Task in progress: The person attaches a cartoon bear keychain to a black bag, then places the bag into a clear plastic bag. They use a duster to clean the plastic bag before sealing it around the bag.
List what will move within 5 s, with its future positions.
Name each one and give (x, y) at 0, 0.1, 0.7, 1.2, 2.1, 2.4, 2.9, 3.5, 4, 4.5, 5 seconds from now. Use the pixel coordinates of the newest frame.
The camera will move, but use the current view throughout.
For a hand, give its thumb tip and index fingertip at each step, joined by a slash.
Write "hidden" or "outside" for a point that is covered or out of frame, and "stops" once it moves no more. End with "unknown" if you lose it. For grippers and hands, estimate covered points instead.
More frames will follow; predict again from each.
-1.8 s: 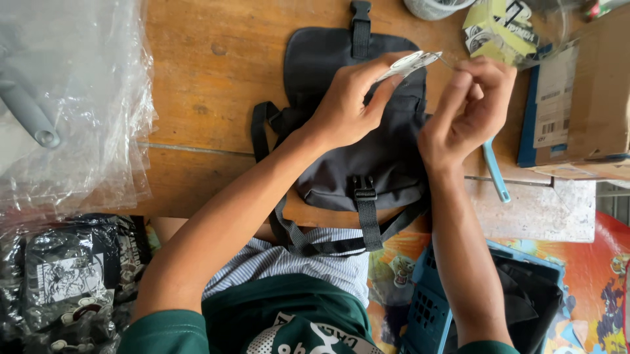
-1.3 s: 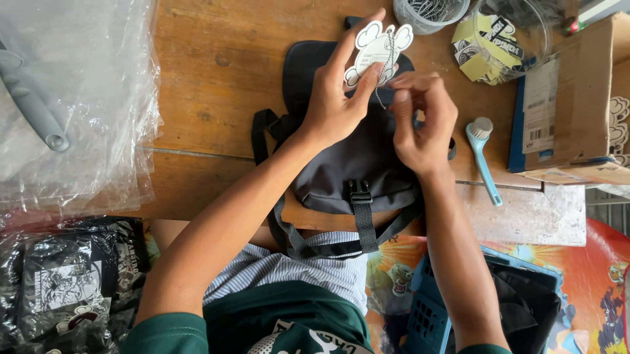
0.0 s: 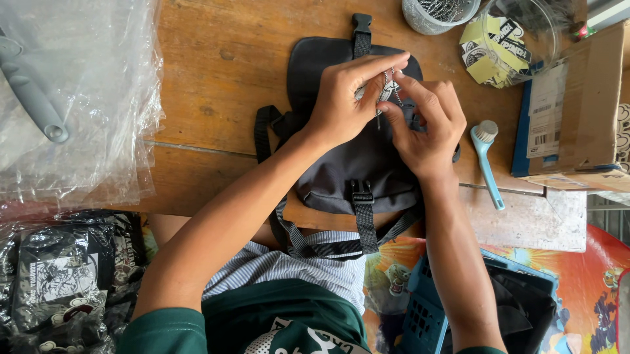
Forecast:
black shoulder bag: (360, 140) (360, 140) (360, 140) (360, 140) (360, 140) (360, 140) (360, 140) (344, 130) (346, 131) (344, 132) (318, 117)
cartoon bear keychain: (382, 88) (382, 88) (375, 72) (379, 77) (367, 99) (366, 98) (404, 89) (429, 187) (444, 186) (459, 186) (477, 186)
left hand: (384, 69)/(406, 54) (385, 70)/(406, 55) (376, 53)/(393, 38) (381, 63)/(400, 50) (369, 93)/(404, 57) (385, 67)/(400, 36) (381, 71)/(379, 24) (296, 105)/(289, 88) (291, 97)/(307, 106) (290, 99)/(313, 115) (262, 77)/(285, 93)
right hand: (382, 101)/(398, 77) (397, 89)/(396, 79) (394, 90)/(387, 94) (383, 99)/(376, 99) (378, 113)/(360, 115) (366, 114)/(361, 116) (505, 83)/(502, 85) (426, 133)/(423, 133) (417, 130)/(407, 117) (412, 145)/(403, 139) (495, 139)/(485, 153)

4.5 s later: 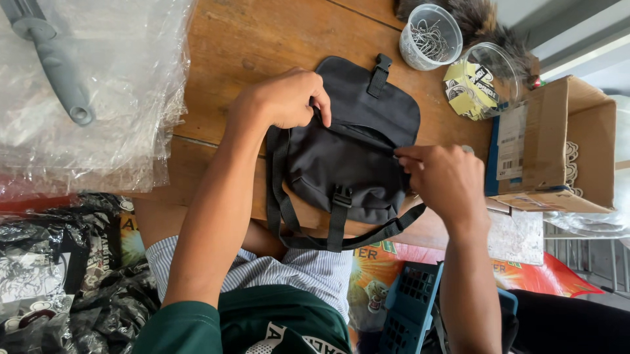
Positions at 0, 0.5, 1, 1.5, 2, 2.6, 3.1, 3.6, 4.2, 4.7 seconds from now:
black shoulder bag: (352, 144) (332, 128) (326, 127) (325, 128) (326, 127) (330, 125) stops
cartoon bear keychain: (452, 194) (467, 194) (424, 201) (417, 195) (416, 198) (422, 170) (418, 167) (420, 168) (425, 167) (424, 172)
left hand: (307, 110)/(326, 126) (283, 89)/(303, 105) (390, 138)/(381, 134) (390, 143)/(381, 142) (390, 148)/(391, 146) (395, 143)/(401, 141) (403, 148)/(400, 145) (402, 144)/(395, 144) stops
right hand: (409, 160)/(401, 156) (482, 156)/(474, 167) (426, 166)/(421, 180) (405, 144)/(400, 145) (394, 155)/(400, 142) (401, 153)/(401, 149) (400, 150)/(402, 151) (395, 152)/(399, 147) (397, 148)/(422, 124) (406, 151)/(407, 147)

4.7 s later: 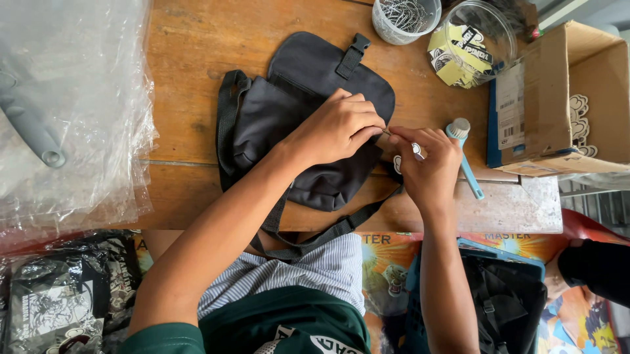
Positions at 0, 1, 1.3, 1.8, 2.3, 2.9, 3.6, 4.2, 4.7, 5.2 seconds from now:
cartoon bear keychain: (411, 155) (406, 152) (407, 151) (407, 151) (405, 147) (399, 145) (400, 148) (398, 151) (398, 151) (403, 153)
left hand: (380, 128)/(376, 133) (380, 126)/(372, 133) (384, 130)/(378, 133) (374, 128)/(380, 120) (374, 128)/(381, 109) (371, 129)/(379, 101) (371, 127)/(375, 124) (369, 122)/(378, 123) (374, 112)/(380, 116) (377, 133)/(377, 126)
right hand: (389, 136)/(389, 132) (385, 131)/(387, 129) (384, 126)/(386, 125) (380, 131)/(382, 132) (384, 122)/(387, 123) (376, 123)/(377, 126) (373, 130)/(378, 123) (370, 130)/(374, 128) (372, 123)/(375, 119) (385, 120)/(377, 117)

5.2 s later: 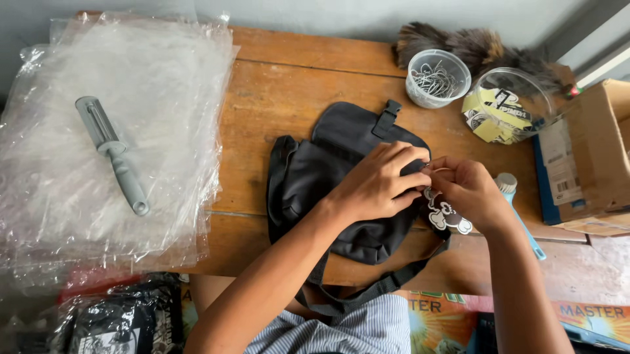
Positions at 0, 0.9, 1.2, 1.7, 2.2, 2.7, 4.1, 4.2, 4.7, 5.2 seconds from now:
cartoon bear keychain: (448, 209) (415, 196) (422, 160) (415, 158) (424, 159) (431, 208) (431, 221) (431, 220) (435, 219) (436, 220)
left hand: (420, 190)/(420, 184) (411, 177)/(429, 163) (410, 166)/(420, 170) (431, 175)/(437, 180) (422, 185)/(420, 192) (422, 182)/(421, 180) (424, 189)/(421, 187) (421, 186)/(420, 189) stops
right hand: (427, 178)/(418, 175) (426, 190)/(420, 188) (426, 194)/(432, 200) (435, 186)/(434, 182) (428, 185)/(420, 192) (432, 186)/(432, 183) (435, 200)/(429, 191) (436, 199)/(429, 190) (427, 196)/(420, 199) (428, 199)/(424, 199)

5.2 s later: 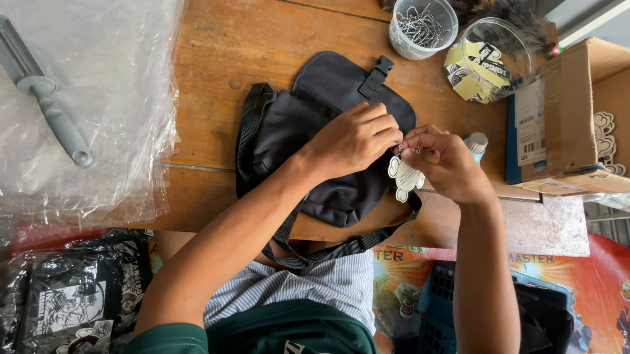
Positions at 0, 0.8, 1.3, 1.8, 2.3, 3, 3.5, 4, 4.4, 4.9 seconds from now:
cartoon bear keychain: (407, 175) (410, 176) (416, 179) (411, 175) (411, 174) (421, 184) (402, 159) stops
small light blue brush: (476, 149) (476, 149) (476, 149) (476, 149) (476, 149) (476, 149) (482, 172) (313, 215) (313, 199) (374, 187)
left hand: (396, 138)/(389, 145) (401, 146)/(402, 148) (391, 147)/(383, 149) (394, 150)/(390, 145) (395, 142)/(391, 144) (368, 153)/(373, 128) (311, 144)/(322, 97) (301, 143)/(302, 99) (299, 144)/(294, 110) (300, 142)/(296, 113)
right hand: (400, 154)/(397, 153) (401, 157)/(395, 156) (410, 160)/(405, 159) (403, 155)/(395, 156) (407, 153)/(398, 155) (404, 160)/(413, 139) (465, 184)/(482, 164) (371, 214)/(359, 196) (372, 211)/(362, 213) (409, 203)/(402, 188)

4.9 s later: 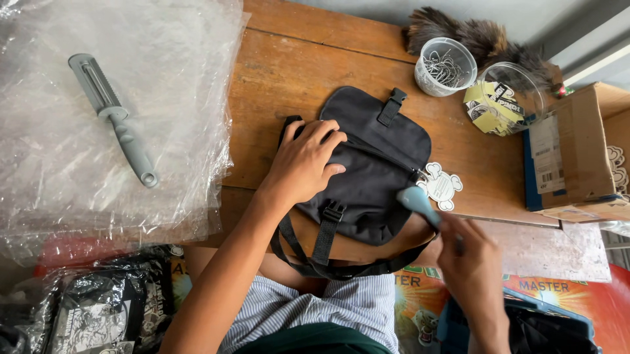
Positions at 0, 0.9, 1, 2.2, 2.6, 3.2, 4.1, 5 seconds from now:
black shoulder bag: (362, 169) (363, 171) (365, 170) (361, 174) (361, 174) (361, 180) (356, 176) (373, 197)
small light blue brush: (427, 211) (510, 193) (510, 194) (510, 201) stops
left hand: (341, 169)/(341, 143) (344, 155)/(341, 149) (331, 141)/(341, 149) (347, 165)/(354, 140) (247, 259)/(304, 223) (316, 180)/(311, 171) (368, 191)/(367, 148) (378, 186)/(371, 174)
right hand: (445, 227)/(437, 213) (506, 205)/(514, 194) (503, 206)/(515, 193) (473, 221)/(448, 194) (376, 274)/(354, 262) (471, 163)/(418, 173) (398, 81)/(397, 107) (382, 180)/(384, 183)

